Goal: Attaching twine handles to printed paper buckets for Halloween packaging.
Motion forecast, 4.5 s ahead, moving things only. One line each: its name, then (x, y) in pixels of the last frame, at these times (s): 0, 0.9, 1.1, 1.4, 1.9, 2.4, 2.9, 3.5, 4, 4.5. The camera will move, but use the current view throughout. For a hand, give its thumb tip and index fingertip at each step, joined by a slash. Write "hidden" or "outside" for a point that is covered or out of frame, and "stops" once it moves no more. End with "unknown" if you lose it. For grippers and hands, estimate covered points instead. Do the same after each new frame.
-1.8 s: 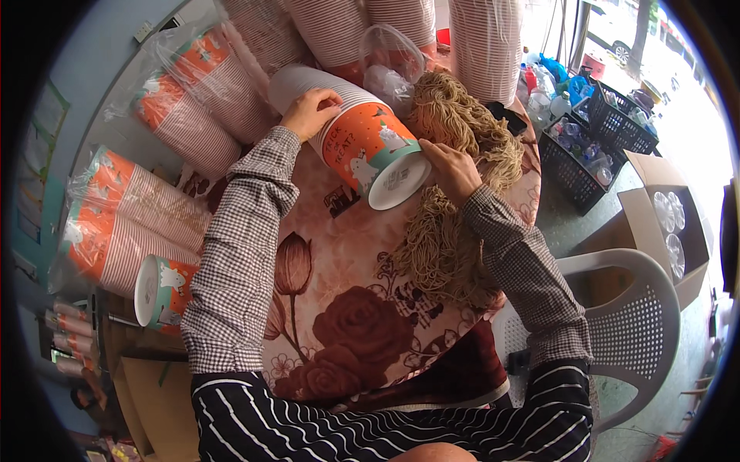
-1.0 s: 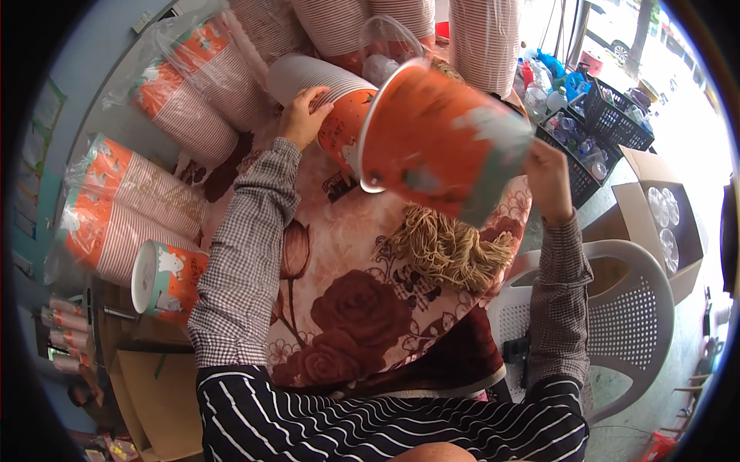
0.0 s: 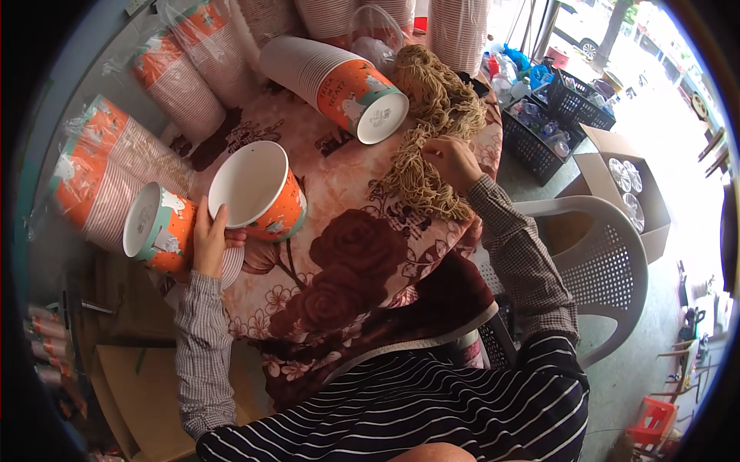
orange Halloween paper bucket: (261, 194) (273, 184) stops
strand of tan twine: hidden hidden hidden (398, 152) (332, 233) (334, 265) (342, 266) (348, 260) (346, 261) (362, 263)
left hand: (225, 205)/(217, 195) (264, 240)/(250, 218) (257, 250)/(243, 227) (249, 256)/(249, 247) (308, 280)/(309, 281) (293, 308)/(302, 315) (315, 308)/(310, 315) (320, 304)/(313, 305) (317, 309)/(313, 304) (320, 311)/(316, 307)
right hand: (428, 153)/(428, 149) (397, 157)/(395, 151) (407, 153)/(408, 148) (342, 203)/(334, 199) (333, 252)/(324, 239) (323, 313)/(321, 308) (328, 315)/(329, 308) (336, 311)/(336, 303) (336, 312)/(334, 304) (337, 315)/(341, 315)

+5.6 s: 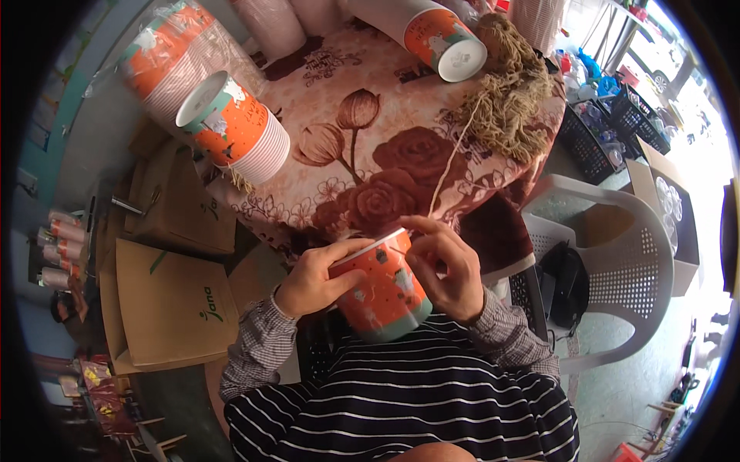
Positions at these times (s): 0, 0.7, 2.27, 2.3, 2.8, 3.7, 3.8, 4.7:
orange Halloween paper bucket: (380, 286) (417, 260) (387, 277) (386, 280) (372, 304) (372, 299) (372, 300) (383, 299)
strand of tan twine: (441, 185) hidden (460, 202) (451, 209) (413, 230) (427, 229) (428, 229) (431, 212)
left hand: (366, 274)/(372, 240) (342, 308)/(335, 293) (436, 368)/(453, 350) (413, 374)/(433, 356) (368, 280)/(365, 271) (363, 280)/(365, 275) (364, 281)/(366, 275) (373, 272)/(370, 271)
right hand: (413, 257)/(415, 252) (449, 198)/(452, 194) (431, 233)/(432, 231) (430, 241)/(431, 238) (384, 273)/(382, 267) (390, 296)/(393, 292) (390, 295)/(394, 291) (407, 252)/(405, 241)

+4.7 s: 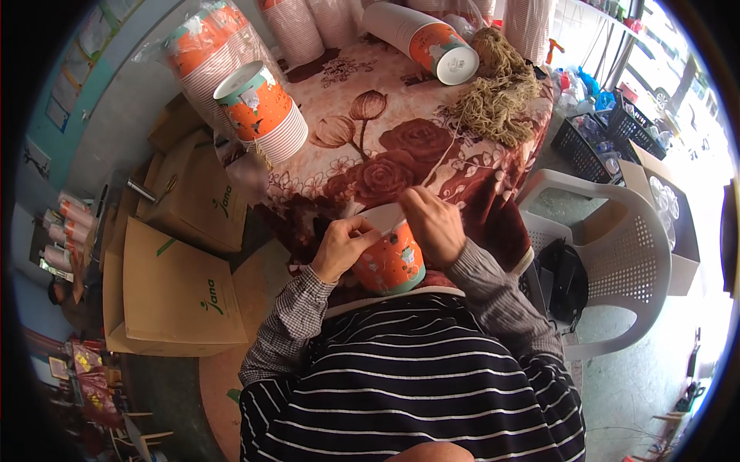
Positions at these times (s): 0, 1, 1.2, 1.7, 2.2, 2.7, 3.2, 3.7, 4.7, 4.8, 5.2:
strand of tan twine: (431, 177) (429, 169) (425, 166) (434, 162) (425, 174) (427, 170) (425, 174) (426, 174) (432, 180) stops
left hand: (379, 231)/(376, 232) (377, 212)/(375, 204) (382, 215)/(375, 208) (376, 210)/(380, 213) (382, 210)/(385, 214) (381, 222)/(380, 219) (378, 223)/(378, 223) (381, 214)/(382, 213) (381, 215)/(386, 212) (383, 214)/(388, 211) (383, 212)/(379, 208)
right hand: (410, 211)/(408, 200) (387, 201)/(386, 186) (381, 204)/(380, 190) (404, 180)/(397, 177) (401, 210)/(394, 203) (400, 198)/(401, 201) (410, 194)/(407, 198) (389, 231)/(392, 224) (391, 219)/(392, 218) (393, 220)/(394, 218) (395, 216)/(398, 215)

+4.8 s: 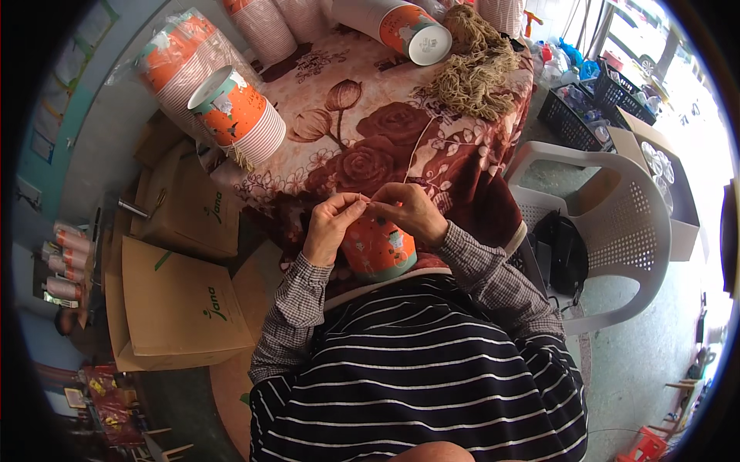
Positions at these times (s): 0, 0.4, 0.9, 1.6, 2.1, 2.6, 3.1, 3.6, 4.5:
right hand: (374, 206)/(375, 205) (375, 202)/(379, 201) (375, 202)/(377, 200) (373, 205)/(374, 200) (370, 210)/(373, 196) (373, 206)/(373, 200) (375, 201)/(375, 203) (380, 199)/(380, 201) (385, 190)/(384, 190)

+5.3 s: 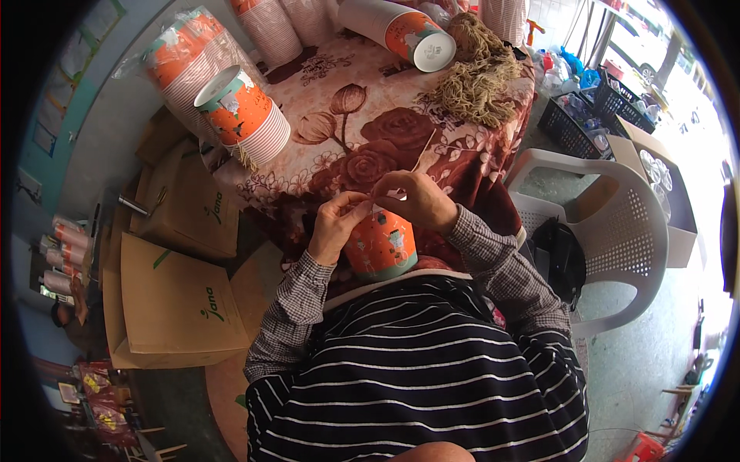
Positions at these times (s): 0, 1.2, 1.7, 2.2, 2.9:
strand of tan twine: (419, 162) (371, 196) (370, 211) (404, 227) (376, 226)
left hand: (369, 203)/(371, 200) (370, 216)/(366, 215) (370, 233)/(366, 220) (342, 273)/(359, 277) (403, 276)/(402, 277)
right hand: (381, 202)/(379, 195) (386, 186)/(374, 170) (391, 218)/(383, 215) (439, 245)/(432, 244) (456, 244)/(440, 219)

